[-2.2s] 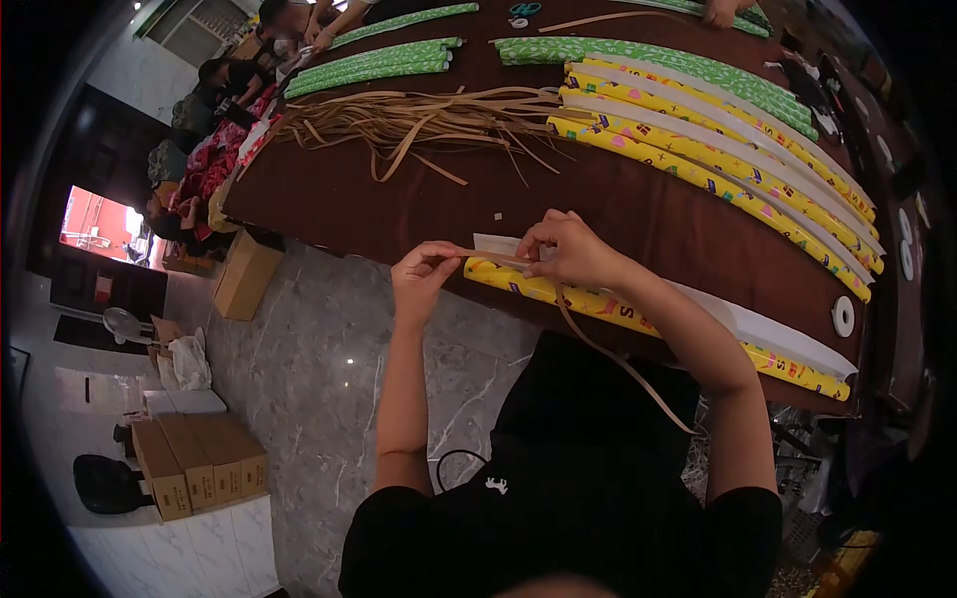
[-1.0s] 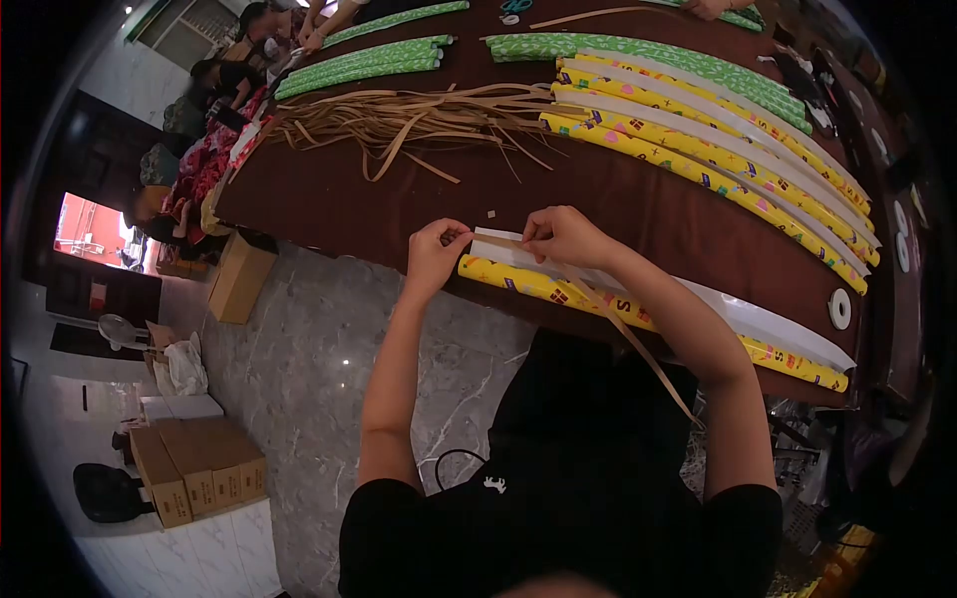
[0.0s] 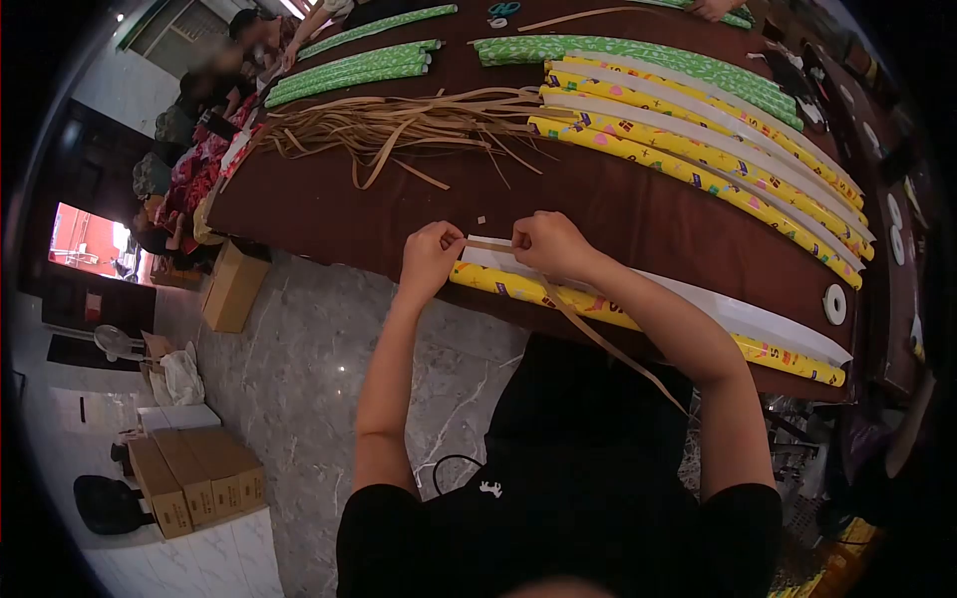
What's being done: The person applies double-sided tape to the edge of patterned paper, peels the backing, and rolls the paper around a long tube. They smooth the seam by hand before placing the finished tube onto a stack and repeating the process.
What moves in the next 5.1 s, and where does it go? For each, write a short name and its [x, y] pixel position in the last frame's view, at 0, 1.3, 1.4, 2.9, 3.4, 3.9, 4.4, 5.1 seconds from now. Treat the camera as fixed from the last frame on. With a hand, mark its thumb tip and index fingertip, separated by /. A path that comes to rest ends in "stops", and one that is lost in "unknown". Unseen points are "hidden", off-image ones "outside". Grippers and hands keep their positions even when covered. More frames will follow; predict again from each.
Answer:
yellow patterned wrapping paper roll: [631, 318] [656, 324] [661, 325] [694, 336] [704, 339] [717, 344] stops
long brown paper strip: [571, 314] [656, 295] [664, 295] [707, 297] [724, 303] [729, 306] stops
left hand: [462, 240]/[455, 235] [512, 270]/[511, 251] [514, 270]/[515, 253] [680, 324]/[674, 295] [688, 328]/[684, 294] stops
right hand: [519, 252]/[521, 247] [667, 305]/[672, 278] [704, 314]/[716, 288] [716, 303]/[733, 279] [821, 351]/[825, 352] [839, 352]/[840, 353] [833, 343]/[836, 350] [829, 346]/[835, 350]

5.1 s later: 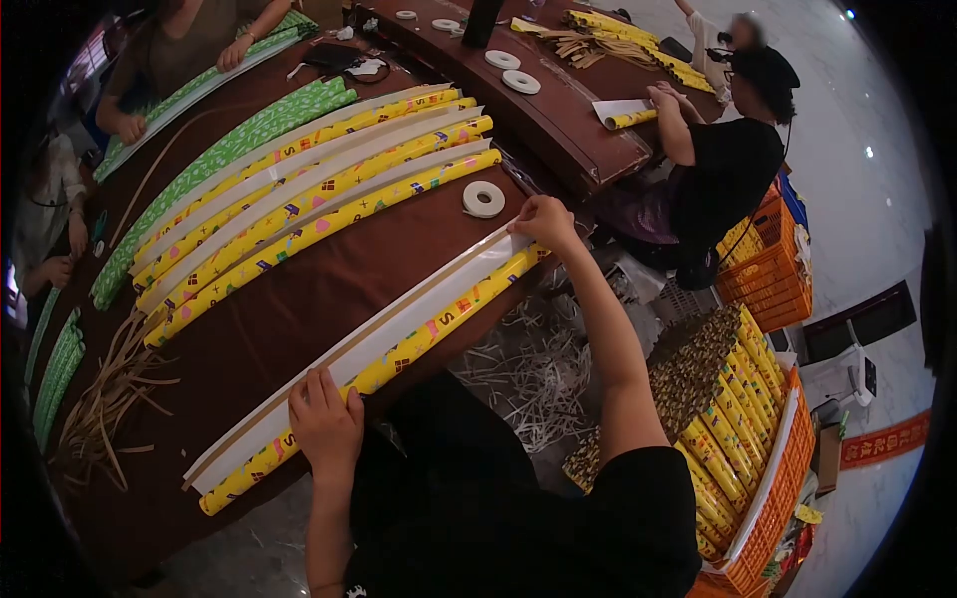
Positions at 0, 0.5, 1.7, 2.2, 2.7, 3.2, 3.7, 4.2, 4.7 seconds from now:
yellow patterned wrapping paper roll: [396, 359] [402, 354] [340, 406] [359, 396] [380, 391] [427, 355] stops
long brown paper strip: [375, 323] [382, 318] [325, 383] hidden hidden hidden hidden hidden hidden
left hand: [349, 391]/[322, 370] [349, 390]/[322, 370] [358, 418]/[334, 398] [352, 419]/[340, 413] [348, 418]/[344, 379] [341, 423]/[347, 380] stops
right hand: [512, 231]/[523, 226] [528, 218]/[545, 207] [396, 343]/[396, 329] [416, 362]/[396, 353] [430, 377]/[395, 359] [503, 322]/[504, 301] [568, 259]/[560, 267] [570, 254]/[569, 251] [562, 257]/[562, 250]

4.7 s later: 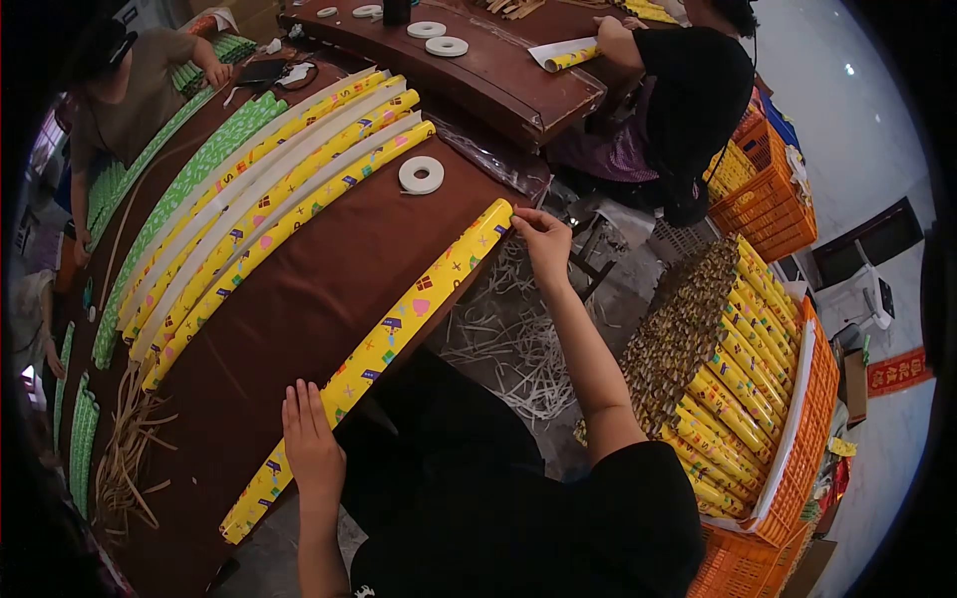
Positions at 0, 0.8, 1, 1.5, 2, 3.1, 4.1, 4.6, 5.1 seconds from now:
yellow patterned wrapping paper roll: [381, 341] [372, 347] [368, 347] [359, 350] [344, 356] [342, 361] [330, 368] [331, 364] [349, 349]
left hand: [315, 433]/[310, 386] [311, 431]/[306, 385] [309, 426]/[306, 382] [303, 420]/[297, 378] [303, 407]/[299, 369] [319, 413]/[292, 374] [308, 403]/[277, 372] [308, 396]/[273, 367] unknown
right hand: [515, 218]/[514, 210] [515, 201]/[533, 188] [510, 193]/[530, 181] [506, 200]/[530, 179] [498, 188]/[523, 168] [497, 193]/[520, 172] [476, 224]/[487, 191] [342, 421]/[307, 370] [434, 292]/[433, 229]

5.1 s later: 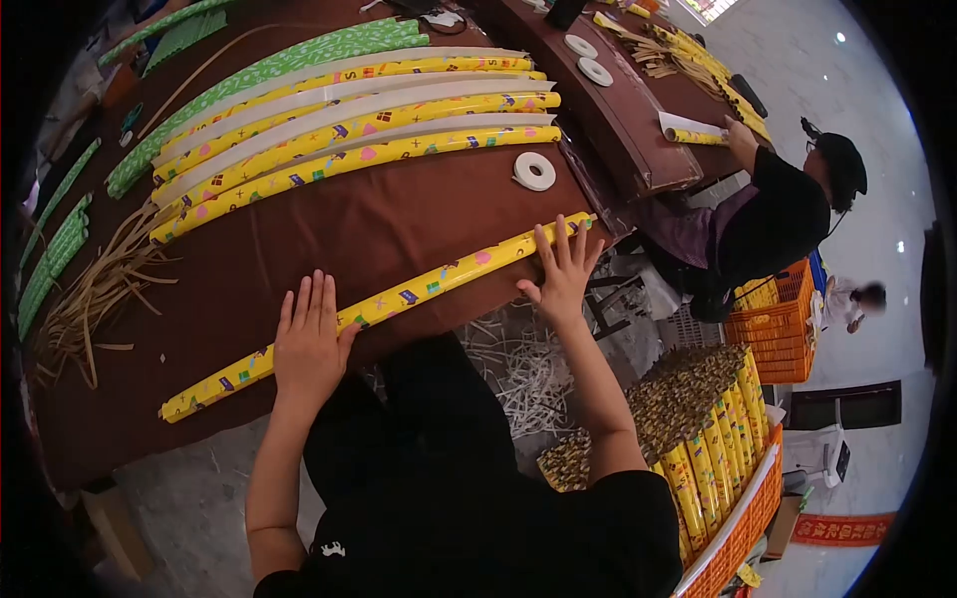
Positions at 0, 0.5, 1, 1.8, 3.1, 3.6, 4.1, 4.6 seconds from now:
yellow patterned wrapping paper roll: [404, 296] [406, 296] [408, 295] [412, 292] [370, 308] [350, 328] [347, 336] [364, 321]
right hand: [513, 281]/[537, 225] [550, 233]/[602, 212] [604, 219]/[638, 217] [471, 305]/[495, 245] [400, 302]/[403, 264] [212, 403]/[194, 389] [214, 420]/[200, 403] [225, 431]/[208, 407]

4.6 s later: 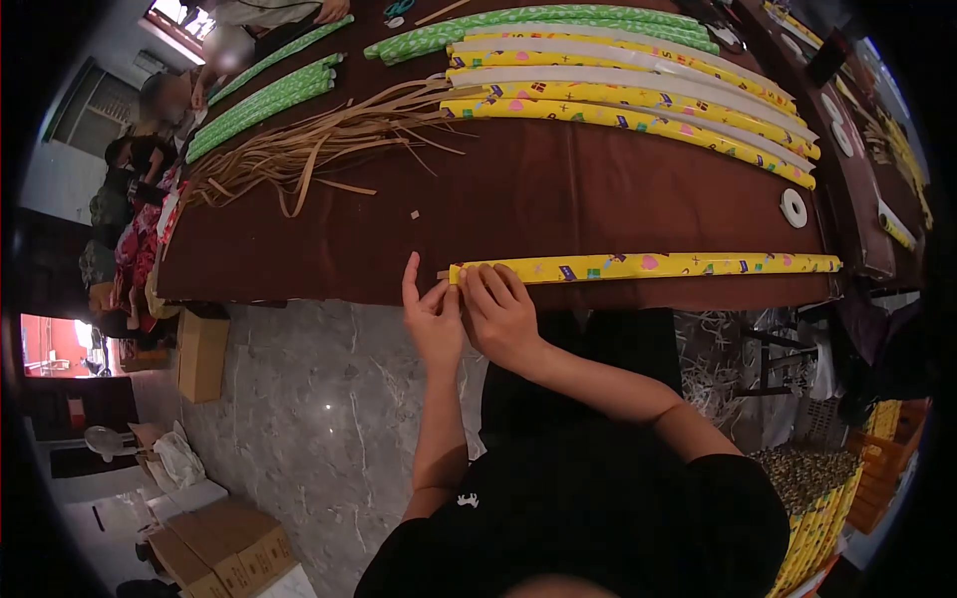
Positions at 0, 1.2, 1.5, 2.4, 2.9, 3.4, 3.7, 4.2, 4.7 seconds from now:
yellow patterned wrapping paper roll: [670, 265] [658, 265] [657, 264] [678, 265] [687, 265] [689, 265] [677, 264] [662, 266] [666, 265]
right hand: [469, 307]/[467, 276] [553, 300]/[540, 269] [551, 308]/[539, 272] [579, 318]/[588, 274] [635, 286]/[671, 244] [634, 271]/[666, 229] [620, 287]/[650, 239] [477, 336]/[482, 273] [503, 335]/[524, 267]

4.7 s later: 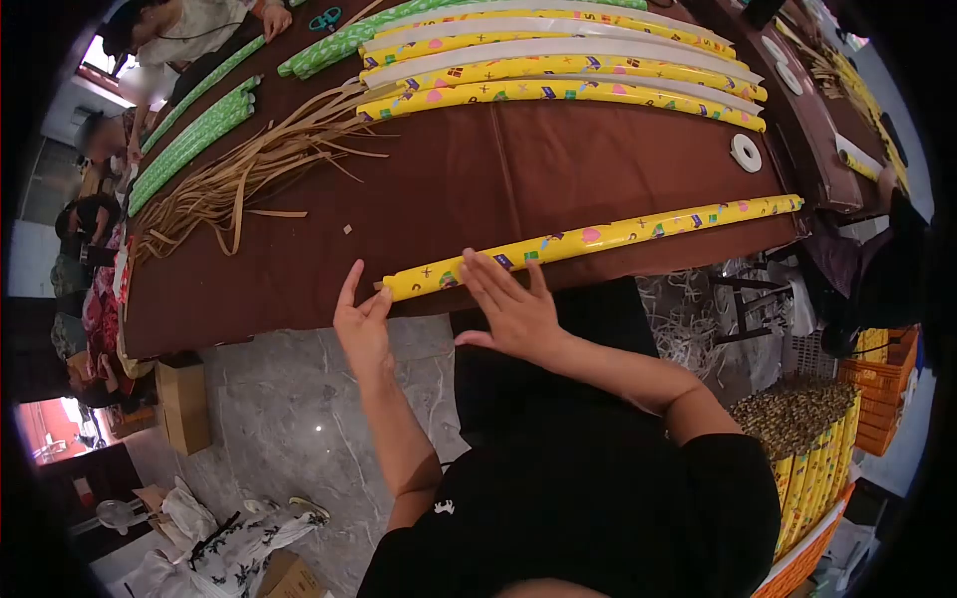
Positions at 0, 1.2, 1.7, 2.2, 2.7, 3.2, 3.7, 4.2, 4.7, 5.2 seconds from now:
yellow patterned wrapping paper roll: [616, 235] [669, 222] [679, 220] [660, 222] [686, 218] [672, 219] [662, 220] [665, 220] [664, 218] [657, 220]
left hand: [387, 289]/[359, 262] [370, 284]/[347, 262] [371, 283]/[348, 262] [369, 282]/[347, 261] [368, 281]/[343, 258] [329, 288]/[312, 271] [315, 294]/[294, 278] [317, 292]/[300, 273] [314, 288]/[300, 271] [324, 292]/[309, 270]
right hand: [458, 338]/[465, 264] [784, 221]/[796, 190] [789, 218]/[810, 192] [669, 268]/[687, 213] [793, 219]/[805, 201] [788, 209]/[797, 203] [761, 207]/[800, 208] [761, 219]/[809, 212] [784, 205]/[804, 203] [780, 202]/[800, 199]

